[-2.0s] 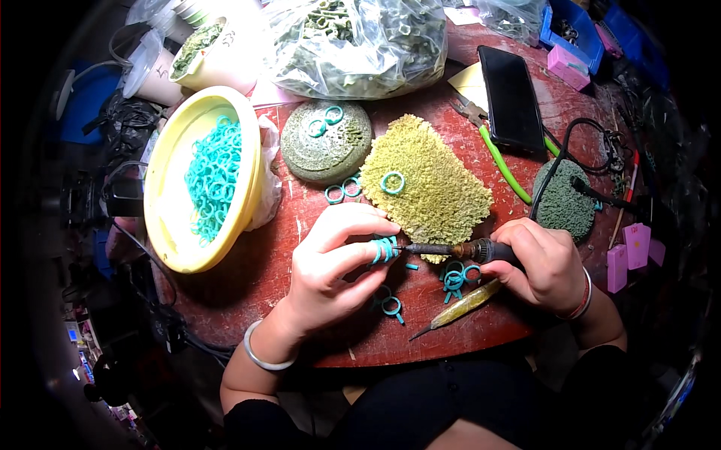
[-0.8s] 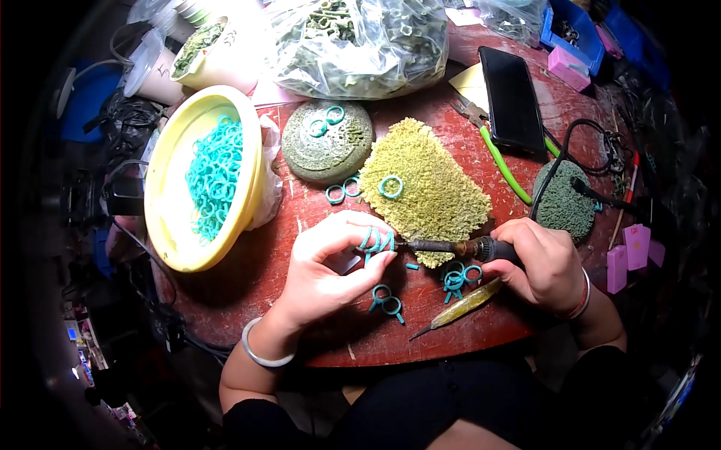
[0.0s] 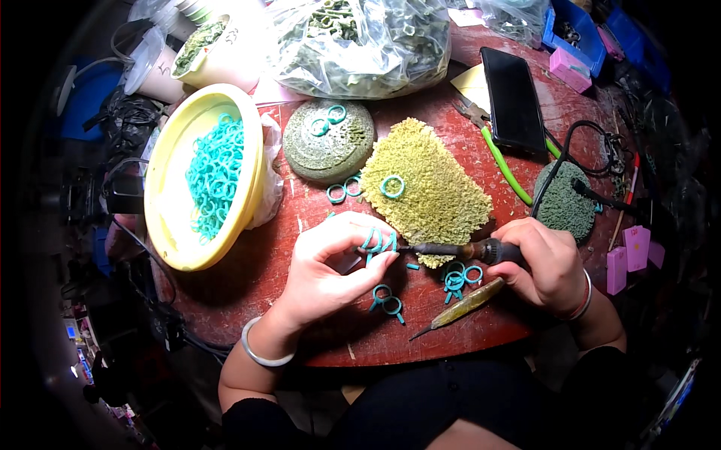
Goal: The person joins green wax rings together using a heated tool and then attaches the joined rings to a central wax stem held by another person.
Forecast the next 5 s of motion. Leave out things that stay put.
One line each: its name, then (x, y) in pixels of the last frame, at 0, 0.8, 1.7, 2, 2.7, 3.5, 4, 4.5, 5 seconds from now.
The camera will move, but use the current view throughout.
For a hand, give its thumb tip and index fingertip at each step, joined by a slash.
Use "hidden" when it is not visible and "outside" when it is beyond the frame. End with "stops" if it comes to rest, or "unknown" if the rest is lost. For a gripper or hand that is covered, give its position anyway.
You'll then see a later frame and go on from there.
soldering iron with black handle: (478, 251) (496, 213) (492, 205) (495, 192) (509, 193) (476, 238) (473, 249) (471, 249) (498, 217)
bunch of green wax rings: (380, 242) (354, 234) hidden hidden hidden hidden hidden hidden hidden
green wax ring: (381, 294) (381, 294) (380, 289) (382, 259) (396, 248) stops
left hand: (388, 261)/(387, 247) (361, 244)/(361, 226) (371, 311)/(379, 292) (371, 277)/(380, 264) (392, 266)/(393, 251) (392, 268)/(397, 253) (389, 268)/(394, 257) (386, 268)/(394, 256) (392, 268)/(397, 256)
right hand: (483, 270)/(505, 243) (500, 233)/(520, 219) (496, 228)/(514, 216) (502, 215)/(522, 206) (513, 214)/(526, 205) (481, 260)/(503, 238) (477, 271)/(504, 247) (475, 270)/(504, 248) (497, 243)/(525, 227)

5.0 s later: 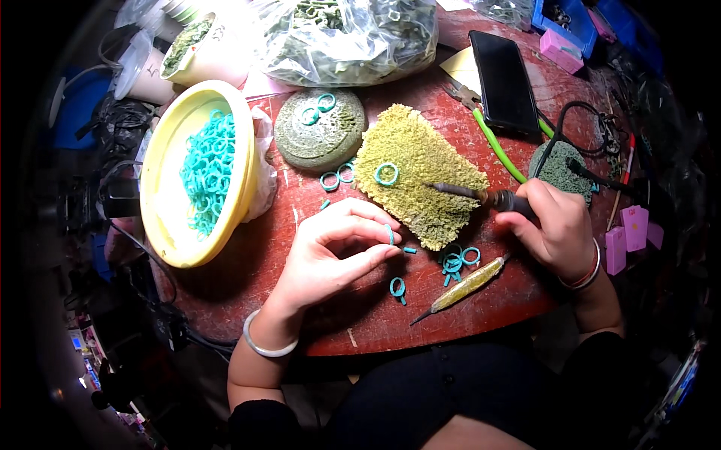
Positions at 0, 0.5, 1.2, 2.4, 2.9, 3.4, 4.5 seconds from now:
soldering iron with black handle: (493, 198) (464, 242) (473, 222) (470, 231) (470, 232) (495, 196) (471, 233)
green wax ring: (390, 234) (379, 225) (386, 228) hidden (391, 235) stops
left hand: (389, 253)/(393, 241) (371, 234)/(382, 222) (384, 247)/(390, 233) unknown
right hand: (493, 225)/(521, 207) (473, 262)/(496, 235) (478, 247)/(500, 223) (474, 254)/(498, 228) (473, 255)/(497, 229) (500, 217)/(524, 203) (476, 255)/(500, 229)

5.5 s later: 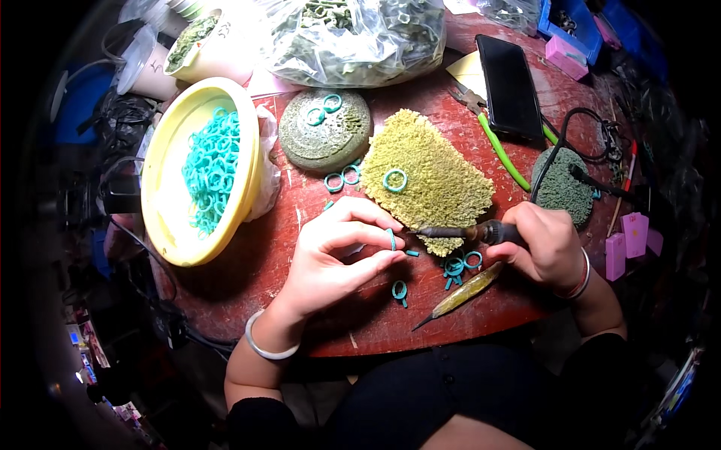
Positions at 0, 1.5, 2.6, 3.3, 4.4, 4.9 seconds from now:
soldering iron with black handle: (479, 232) (491, 208) (472, 239) (472, 238) (493, 207) (473, 239)
right hand: (485, 251)/(510, 226) (493, 231)/(517, 215) (477, 259)/(502, 235) (477, 260)/(502, 235) (496, 230)/(522, 211) (477, 260)/(502, 234)

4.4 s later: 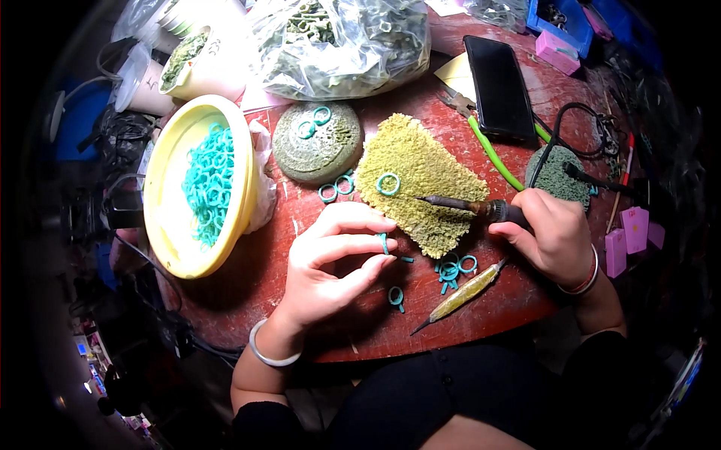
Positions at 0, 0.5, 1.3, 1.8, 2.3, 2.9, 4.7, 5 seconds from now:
soldering iron with black handle: (487, 209) (468, 242) (487, 217) (485, 216) (486, 212) (489, 203) (470, 241) (488, 218)
green wax ring: (384, 243) (389, 245) (388, 245) (334, 197) (351, 219) (375, 249) stops
green wax ring: (395, 296) (395, 296) (395, 296) (395, 296) (399, 287) (387, 251) stops
green wax ring: (345, 184) (345, 184) (345, 184) (345, 185) (347, 206) stops
left hand: (382, 262)/(389, 247) (385, 263)/(390, 247) (384, 262)/(392, 248) (346, 217)/(337, 189) (402, 319)/(382, 297) (391, 277)/(395, 261) (390, 263)/(395, 246) (389, 262)/(395, 246)
right hand: (491, 232)/(517, 212) (473, 263)/(497, 236) (487, 241)/(512, 219) (489, 237)/(514, 215) (489, 232)/(514, 212) (495, 224)/(522, 207) (477, 263)/(500, 235) (487, 242)/(512, 220)

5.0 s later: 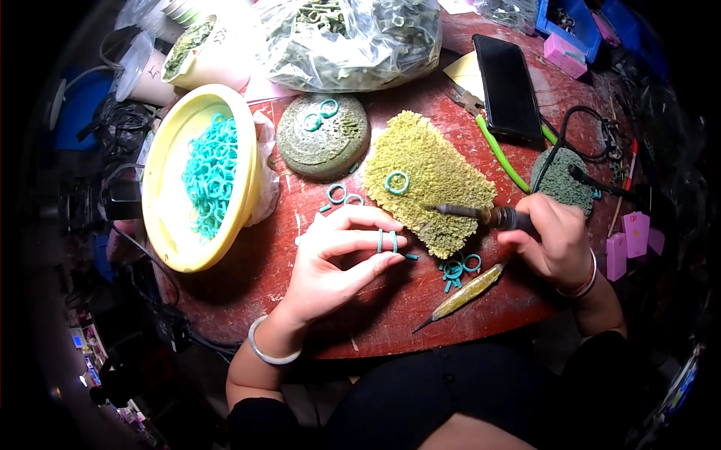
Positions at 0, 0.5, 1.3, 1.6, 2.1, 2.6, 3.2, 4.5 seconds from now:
soldering iron with black handle: (495, 217) (473, 241) (489, 226) (474, 241) (477, 235) (479, 229) (477, 238) (486, 228)
right hand: (494, 241)/(518, 220) (478, 262)/(501, 236) (489, 247)/(514, 224) (480, 263)/(503, 236) unknown

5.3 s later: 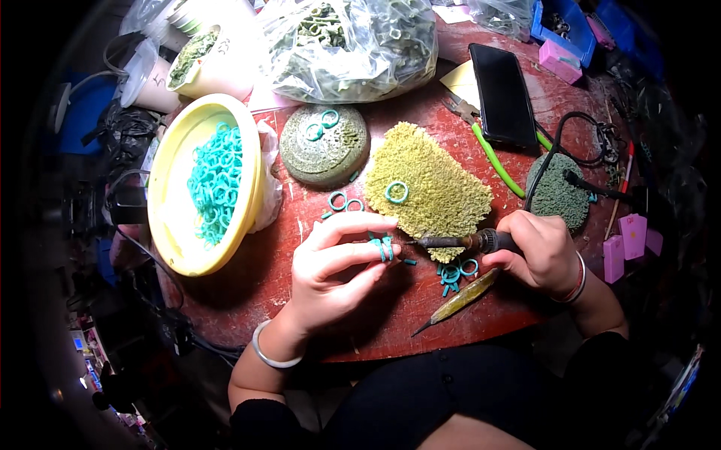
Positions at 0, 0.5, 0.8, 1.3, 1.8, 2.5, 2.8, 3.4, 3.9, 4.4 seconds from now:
soldering iron with black handle: (475, 241) (477, 226) (488, 218) (488, 214) (493, 209) (489, 206) (477, 241) (473, 239) (468, 244) (485, 230)
green wax ring: (380, 249) (425, 282) (405, 280) (366, 241) (366, 241) (369, 243) stops
green wax ring: (389, 249) (429, 281) (410, 281) (374, 243) stops
green wax ring: (451, 273) (436, 280) (420, 269) (390, 247) stops
green wax ring: (469, 268) (460, 277) (455, 286) stops
left hand: (383, 264)/(394, 250) (415, 305)/(430, 280) (409, 295)/(403, 282) (385, 265)/(390, 251) (383, 260)/(389, 248) (388, 261)/(395, 244) stops
right hand: (481, 260)/(504, 237) (481, 250)/(504, 226) (490, 240)/(513, 219) (496, 233)/(519, 213) (506, 227)/(522, 208) (500, 226)/(523, 212) (486, 255)/(507, 233) (480, 260)/(500, 235) (478, 262)/(498, 238) (490, 250)/(512, 227)

